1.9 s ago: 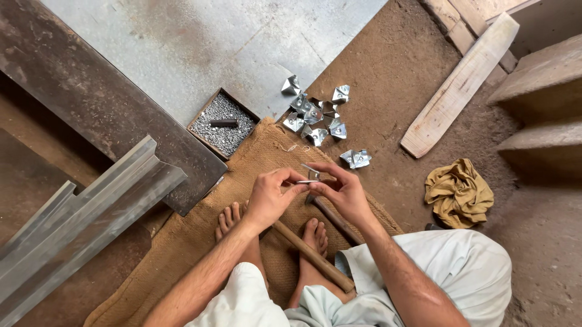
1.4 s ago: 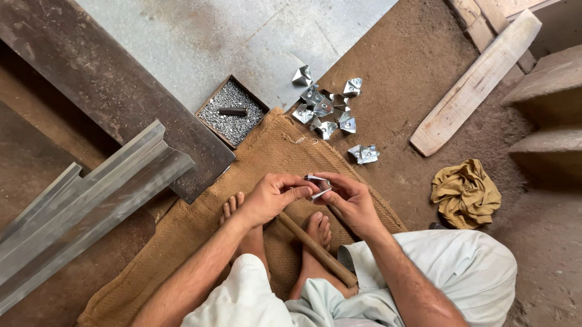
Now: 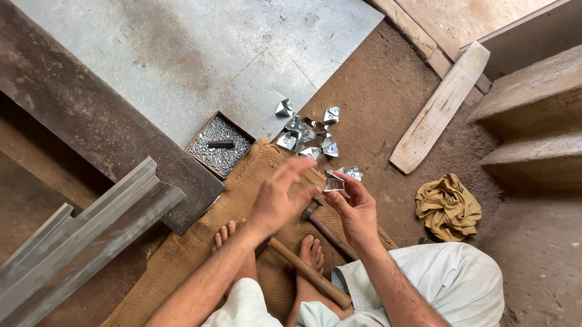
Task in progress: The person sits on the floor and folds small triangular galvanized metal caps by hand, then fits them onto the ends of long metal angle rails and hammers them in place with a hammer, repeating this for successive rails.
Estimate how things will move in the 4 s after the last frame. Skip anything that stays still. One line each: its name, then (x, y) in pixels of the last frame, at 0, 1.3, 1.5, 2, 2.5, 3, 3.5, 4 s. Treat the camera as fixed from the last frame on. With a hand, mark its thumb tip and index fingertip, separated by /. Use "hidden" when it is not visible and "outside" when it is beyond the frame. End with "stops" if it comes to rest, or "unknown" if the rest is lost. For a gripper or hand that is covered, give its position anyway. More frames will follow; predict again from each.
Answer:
small folded metal cap: hidden (304, 175) (308, 173) (316, 168) (314, 180) (258, 98) stops
small folded metal cap: hidden hidden (315, 189) (319, 189) (332, 190) (317, 96) stops
small folded metal cap: (343, 173) (343, 173) (343, 173) (343, 173) (343, 173) (343, 171) (344, 170) (316, 188)
left hand: (314, 188)/(309, 159) (289, 189)/(286, 183) (298, 198)/(295, 184) (304, 206)/(302, 183) (292, 196)/(287, 195) (278, 138)/(266, 132) (278, 172)/(274, 168) (302, 195)/(308, 182)
right hand: (334, 194)/(337, 174) (322, 191)/(324, 166) (310, 205)/(308, 185) (315, 205)/(316, 185) (342, 197)/(333, 189) (322, 167)/(323, 152) (336, 169)/(350, 144) (313, 196)/(322, 167)

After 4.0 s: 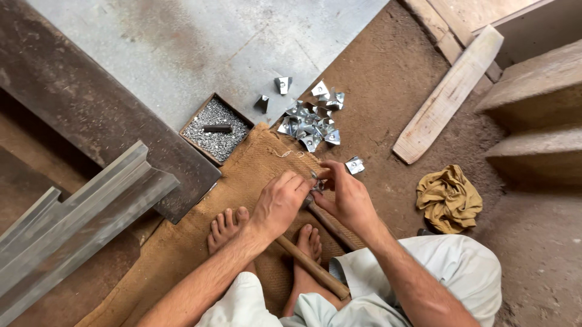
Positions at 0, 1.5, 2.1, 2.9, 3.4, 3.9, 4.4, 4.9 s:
small folded metal cap: hidden hidden hidden (301, 187) (292, 192) (295, 200) (284, 186) (301, 155)
small folded metal cap: (317, 184) (302, 193) (326, 108) stops
small folded metal cap: (355, 165) (355, 165) (355, 165) (311, 179) (305, 184) (307, 188) (306, 175) (321, 170)
left hand: (304, 192)/(310, 180) (304, 205)/(284, 204) (286, 121)/(292, 83) (310, 191)/(304, 185) (297, 196)/(296, 188) (294, 209)/(294, 198) (274, 201)/(277, 192) (298, 168)/(297, 153)
right hand: (315, 194)/(325, 165) (310, 203)/(307, 181) (347, 164)/(346, 135) (312, 198)/(311, 167) (302, 197)/(299, 169) (305, 202)/(304, 178) (317, 189)/(308, 172) (314, 185)/(323, 163)

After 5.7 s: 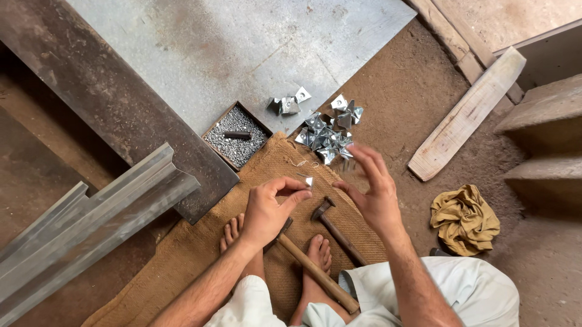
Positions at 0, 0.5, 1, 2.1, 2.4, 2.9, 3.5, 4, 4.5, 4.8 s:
hammer with light wooden handle: (312, 268) (312, 268) (312, 268) (312, 268) (312, 268) (312, 268) (312, 268) (302, 221) stops
hammer with long dark handle: (340, 238) (340, 238) (340, 238) (340, 238) (340, 238) (340, 238) (340, 238) (340, 238) (343, 196) (298, 158)
long galvanized metal rail: (91, 218) (91, 218) (91, 218) (38, 208) (67, 208) (92, 204) (60, 237) (67, 229) (73, 224) (71, 222)
small folded metal cap: (306, 182) (291, 195) (282, 246) (240, 121) (228, 137) (229, 138) (228, 148) (231, 135) (231, 131) (234, 130)
small folded metal cap: (346, 159) (332, 159) (332, 159) hidden hidden hidden hidden hidden hidden hidden
left hand: (311, 197)/(306, 191) (299, 205)/(289, 198) (288, 262)/(279, 254) (176, 157)/(137, 125) (209, 165)/(182, 115) (223, 154)/(202, 114) (234, 162)/(221, 141) (236, 151)/(223, 128) (235, 144)/(221, 125) (236, 143)/(223, 122)
right hand: (338, 183)/(343, 155) (318, 198)/(323, 172) (298, 240)/(278, 230) (245, 118)/(243, 110) (238, 131)/(236, 129) (238, 133)/(234, 133) (256, 162)/(255, 161) (296, 231)/(295, 214) (331, 188)/(330, 171) (281, 121)/(276, 105)

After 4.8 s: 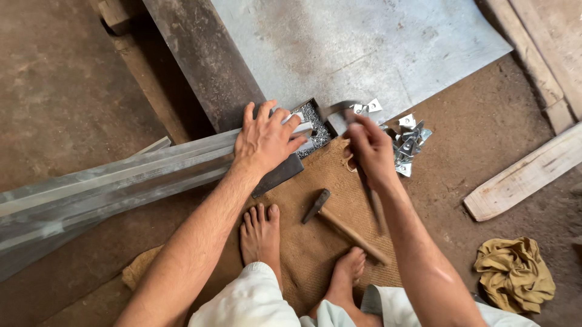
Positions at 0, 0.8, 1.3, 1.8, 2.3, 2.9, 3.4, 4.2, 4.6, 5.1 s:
hammer with light wooden handle: (346, 231) (346, 231) (346, 231) (346, 231) (346, 231) (346, 231) (346, 231) (336, 228) (331, 226) (323, 228)
hammer with long dark handle: (364, 168) (336, 183) (334, 179) (321, 238) stops
long galvanized metal rail: (150, 173) (144, 171) (138, 173) (182, 116) (183, 144) (214, 124) (213, 128) (199, 146) (205, 150) (201, 157)
small folded metal cap: (304, 127) (296, 122) (295, 122) (302, 184) (250, 223) (262, 193) (259, 190) (232, 205) (245, 192) (243, 192)
left hand: (303, 140)/(296, 117) (298, 141)/(292, 118) (297, 141)/(290, 120) (288, 175)/(292, 179) (263, 233)/(234, 188) (276, 198)/(248, 157) (275, 196)/(246, 155) (250, 211)/(225, 168) (262, 199)/(233, 158) (263, 198)/(233, 153)
right hand: (352, 129)/(350, 113) (341, 142)/(339, 130) (338, 146)/(337, 131) (325, 186)/(316, 159) (257, 223)/(253, 215) (298, 136)/(294, 129) (323, 125)/(322, 125) (252, 185)/(249, 176) (332, 235)/(337, 218) (324, 260)/(334, 259)

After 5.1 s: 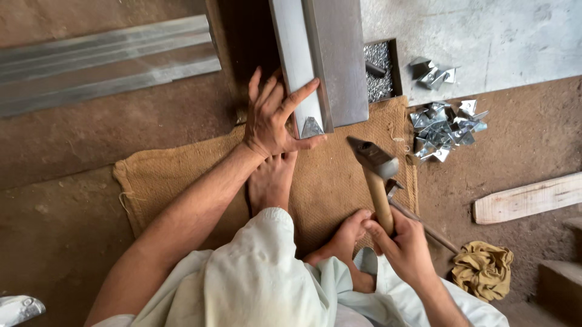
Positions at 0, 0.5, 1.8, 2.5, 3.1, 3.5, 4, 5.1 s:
hammer with light wooden handle: (380, 195) (361, 184) (350, 215) (375, 197) (375, 197) (375, 197) (375, 197) (409, 187)
long galvanized metal rail: (300, 65) (292, 63) (300, 39) (344, 6) (346, 8) outside (382, 25) (359, 50)
small folded metal cap: (311, 127) (306, 129) (315, 132) hidden hidden hidden (391, 125) (368, 125)
left hand: (330, 142)/(319, 75) (331, 141)/(320, 71) (338, 149)/(327, 74) (352, 107)/(373, 38) (353, 109)/(374, 39) (351, 86)/(369, 41) (393, 145)/(418, 84) (367, 141)/(378, 95)
right hand: (368, 227)/(374, 228) (362, 194)/(359, 216) (349, 218)/(351, 245) (377, 123)/(381, 124) (357, 130)/(373, 109) (347, 76)/(372, 44) (400, 118)/(401, 100) (408, 212)/(401, 213)

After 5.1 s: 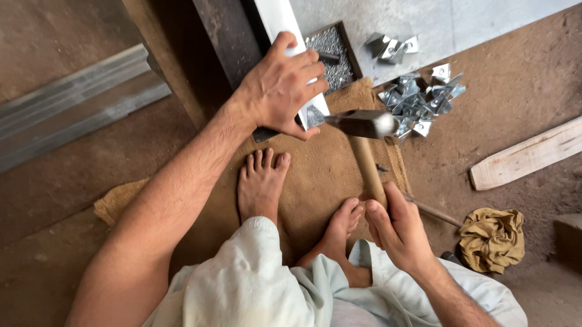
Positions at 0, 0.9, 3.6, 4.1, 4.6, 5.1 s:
hammer with light wooden handle: (368, 173) (349, 155) (337, 195) stops
hammer with long dark handle: (423, 207) (423, 207) (354, 118) (353, 117) (352, 131) (359, 148)
long galvanized metal rail: (284, 41) (282, 30) (259, 48) (265, 48) (271, 48) (275, 40)
left hand: (317, 132)/(317, 83) (313, 130)/(314, 87) outside unknown
right hand: (369, 200)/(364, 201) (357, 180)/(363, 190) (337, 138)/(316, 102) (336, 133)/(311, 104) (336, 133)/(302, 147) (354, 152)/(310, 144)

